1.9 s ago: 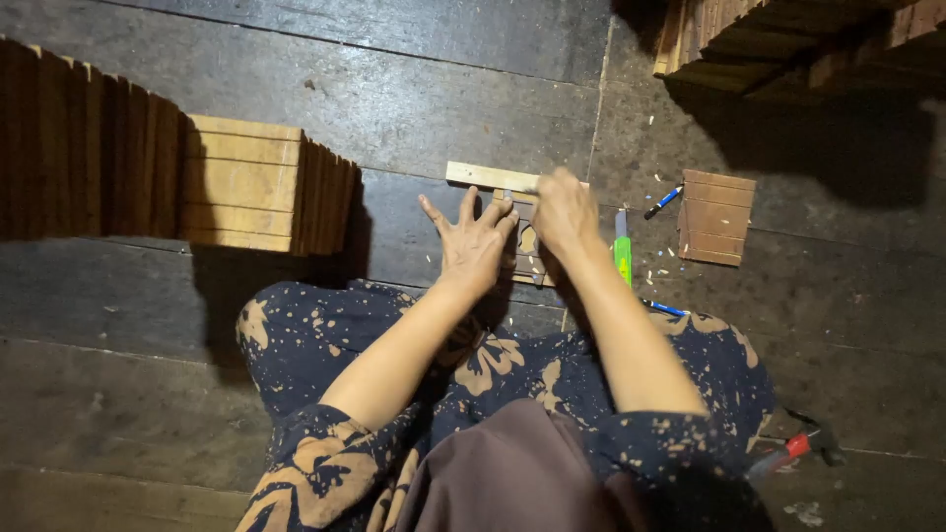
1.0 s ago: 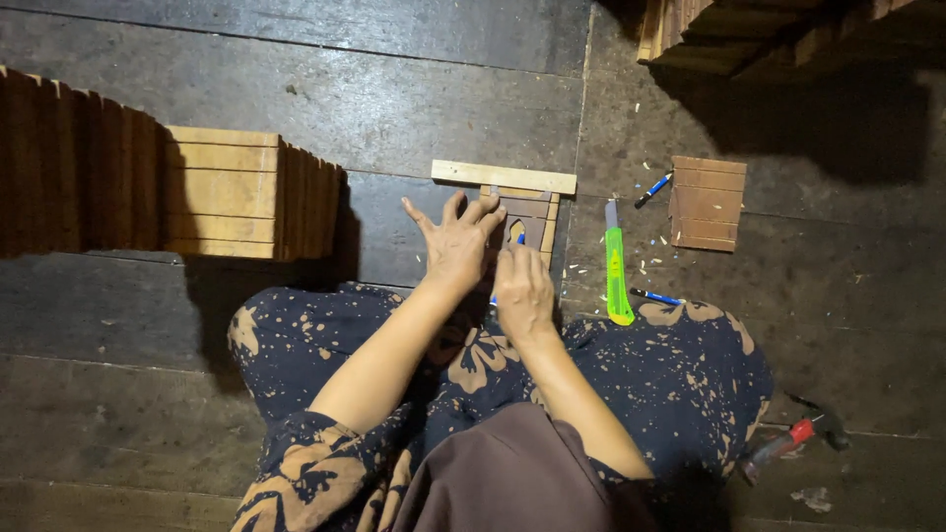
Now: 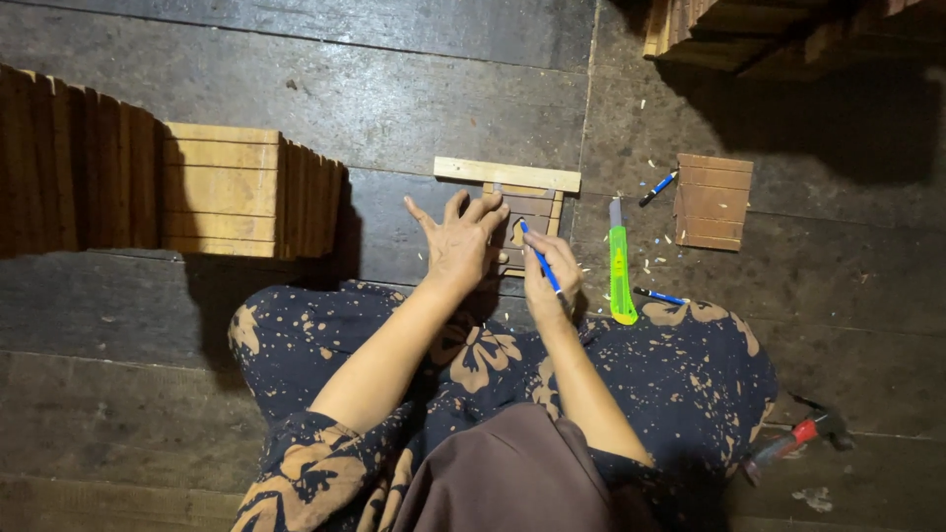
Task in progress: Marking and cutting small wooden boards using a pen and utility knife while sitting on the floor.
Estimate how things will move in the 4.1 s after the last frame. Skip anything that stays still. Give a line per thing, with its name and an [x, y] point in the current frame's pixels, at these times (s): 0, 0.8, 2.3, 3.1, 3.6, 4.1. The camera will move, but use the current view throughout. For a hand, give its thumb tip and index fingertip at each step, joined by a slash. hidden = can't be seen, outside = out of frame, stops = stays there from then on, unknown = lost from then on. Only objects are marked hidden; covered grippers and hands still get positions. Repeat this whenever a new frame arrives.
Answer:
blue pen: [542, 262] [554, 249] [595, 293] [583, 280] [594, 261] outside
dark brown cut-out template: [520, 232] [522, 236] [584, 271] stops
grooved light wooden board: [520, 232] [521, 234] [497, 247] [235, 175] [227, 188] [227, 188]
left hand: [493, 257]/[504, 215] [493, 257]/[506, 214] [526, 292]/[514, 224] [286, 209]/[237, 164] [377, 204]/[340, 172] [466, 203]/[465, 178]
right hand: [524, 246]/[520, 239] [528, 246]/[526, 239] [569, 308]/[584, 283] [567, 310]/[586, 277] [566, 284]/[590, 266] outside

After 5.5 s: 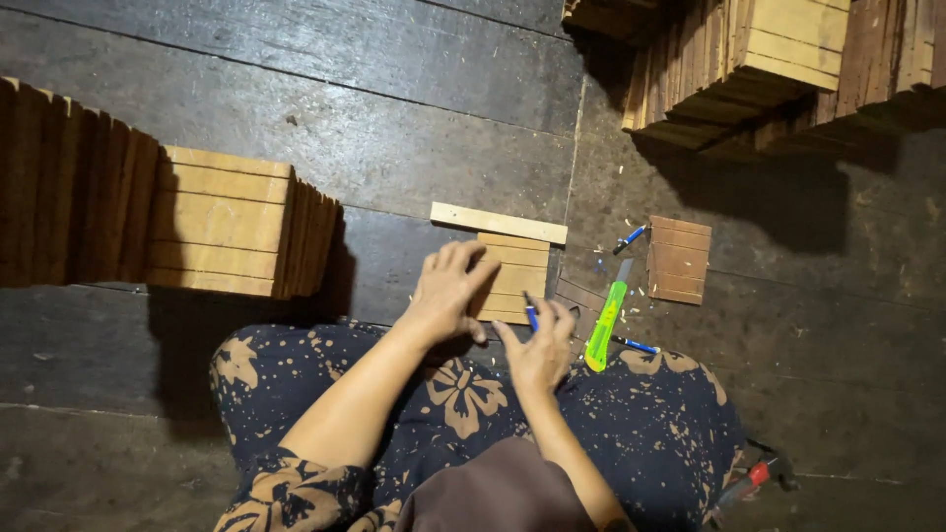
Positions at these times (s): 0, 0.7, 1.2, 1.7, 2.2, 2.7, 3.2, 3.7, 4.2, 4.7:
blue pen: [532, 316] [582, 324] [521, 297] [536, 320] [535, 321] [587, 324] [574, 286] [557, 355] [576, 279] [552, 370]
dark brown cut-out template: [578, 307] [574, 311] [506, 281] stops
left hand: [482, 343]/[498, 264] [480, 328]/[491, 263] [482, 284]/[487, 255] [486, 321]/[490, 263] [487, 324]/[493, 261] [508, 319]/[509, 261] stops
right hand: [496, 325]/[533, 299] [541, 337]/[584, 319] [483, 307]/[524, 280] [509, 330]/[536, 309] [513, 322]/[534, 304] [595, 293]/[578, 294] [563, 273]/[564, 265] [538, 341]/[536, 341] [566, 265]/[567, 259] [534, 356]/[530, 354]

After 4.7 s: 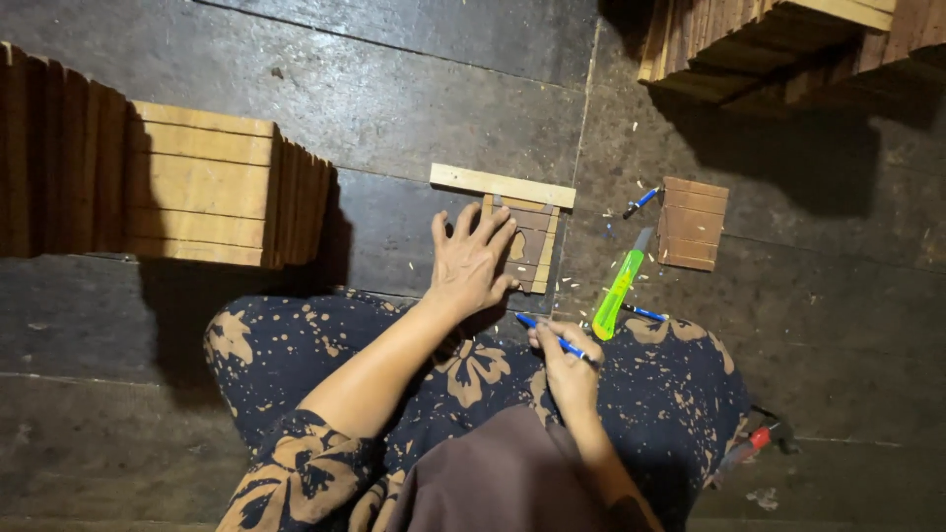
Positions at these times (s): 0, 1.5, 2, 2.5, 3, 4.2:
blue pen: [557, 340] [478, 314] [495, 327] [513, 340] [563, 237] [545, 196]
left hand: [512, 281]/[511, 224] [512, 188]/[529, 136] [516, 185]/[528, 135] [509, 210]/[522, 163] [503, 254]/[509, 227] [499, 254]/[509, 227]
right hand: [539, 326]/[536, 323] [475, 329]/[468, 320] [498, 248]/[493, 250] [499, 329]/[489, 319] [542, 223]/[548, 215] [526, 197]/[525, 191]

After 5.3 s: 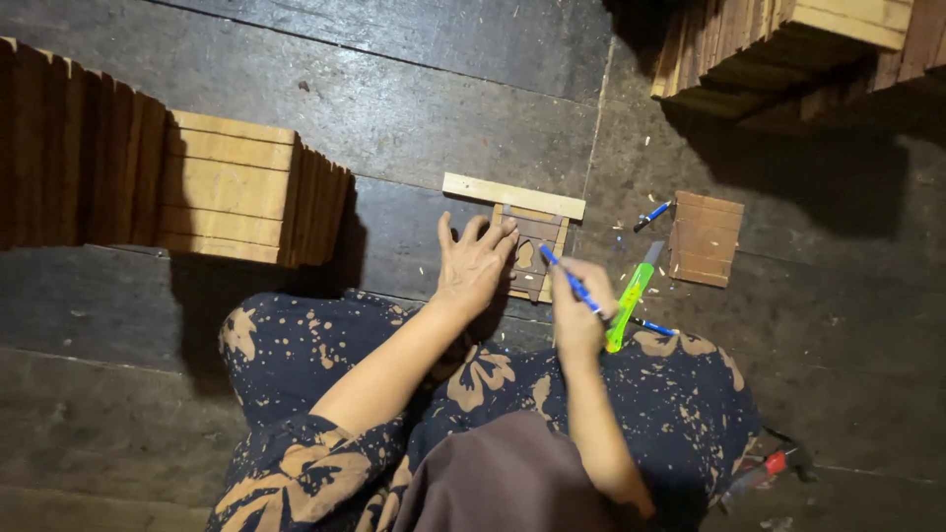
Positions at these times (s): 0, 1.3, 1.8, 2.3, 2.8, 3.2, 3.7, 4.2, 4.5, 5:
blue pen: [573, 284] [560, 285] [557, 282] [557, 281] [527, 292] [529, 267] [527, 267] [528, 271] [529, 272] [540, 241]
left hand: [508, 276]/[512, 236] [504, 276]/[511, 239] [506, 275]/[512, 238] [505, 274]/[512, 239] [504, 272]/[512, 238] [505, 264]/[514, 239] stops
right hand: [554, 269]/[555, 266] [537, 266]/[536, 268] [531, 275]/[532, 272] [535, 277]/[534, 275] [521, 283]/[516, 272] [511, 280]/[511, 278] [506, 280]/[506, 286] [507, 286]/[502, 293] [507, 286]/[504, 293] [510, 280]/[509, 281]

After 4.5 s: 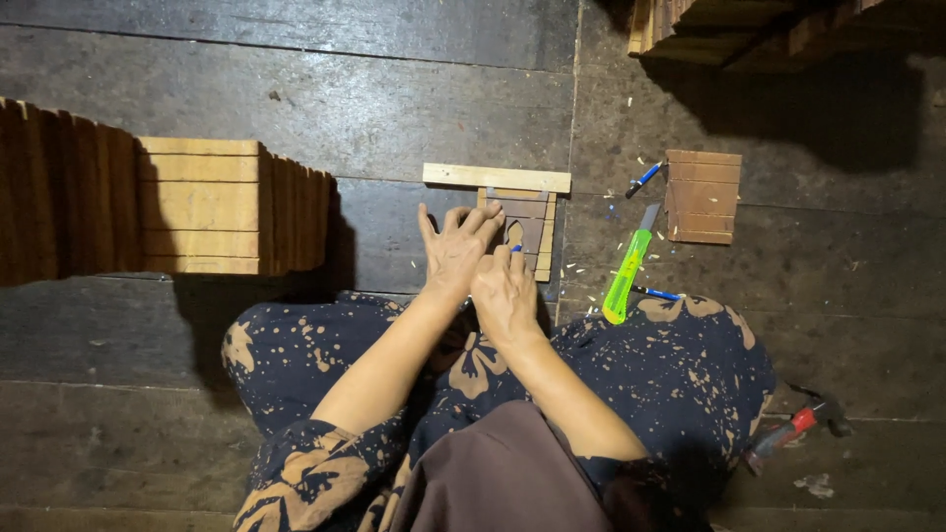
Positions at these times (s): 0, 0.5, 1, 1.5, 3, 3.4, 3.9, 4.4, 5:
blue pen: [516, 251] [525, 219] [533, 189] [519, 200] [548, 267] [528, 331] [513, 332] [515, 331] [532, 305]
right hand: [495, 268]/[492, 276] [499, 261]/[498, 263] [515, 212]/[519, 222] [517, 214]/[520, 215] [522, 256]/[520, 250] [513, 311]/[507, 307] [498, 310]/[492, 305] [503, 310]/[494, 303] [534, 304]/[525, 270]

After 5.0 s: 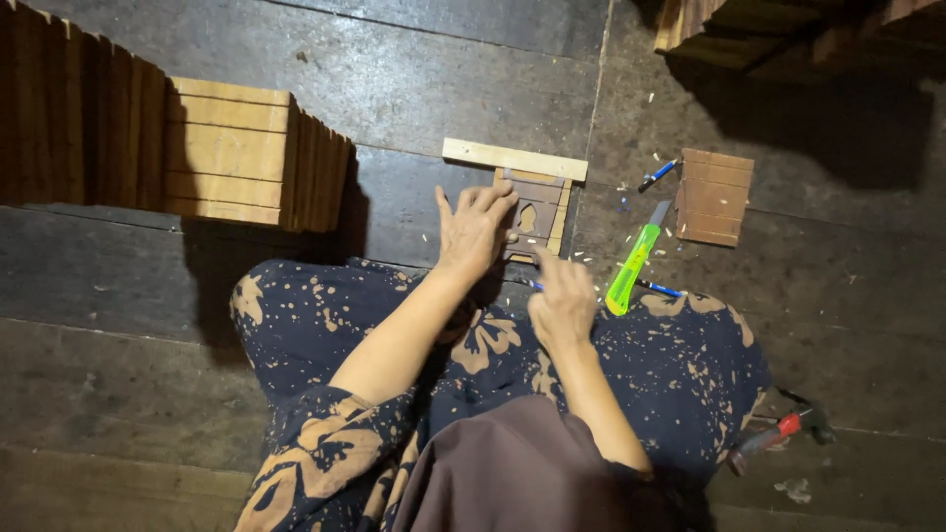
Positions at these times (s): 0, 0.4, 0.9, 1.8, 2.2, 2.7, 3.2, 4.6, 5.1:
blue pen: [541, 287] [587, 286] [595, 279] [589, 263] [589, 263] [776, 110] outside [540, 267] [610, 250]
dark brown cut-out template: [529, 219] [588, 228] [605, 232] stops
grooved light wooden board: [529, 217] [532, 216] [523, 218] [234, 148] stops
grooved light wooden board: hidden hidden outside outside outside outside outside [519, 224] [517, 218]
left hand: [507, 235]/[513, 199] [492, 221]/[502, 188] [552, 255]/[541, 194] [305, 183]/[295, 136] [300, 197]/[284, 138] [489, 226]/[494, 207] [481, 202]/[484, 185] [496, 231]/[483, 182] [496, 276]/[508, 202]
right hand: [543, 287]/[537, 252] [566, 279]/[577, 248] [586, 271]/[596, 250] [583, 270]/[598, 249] [581, 268]/[598, 249] [728, 105]/[793, 82] outside [514, 266]/[548, 247] [590, 249]/[616, 244]

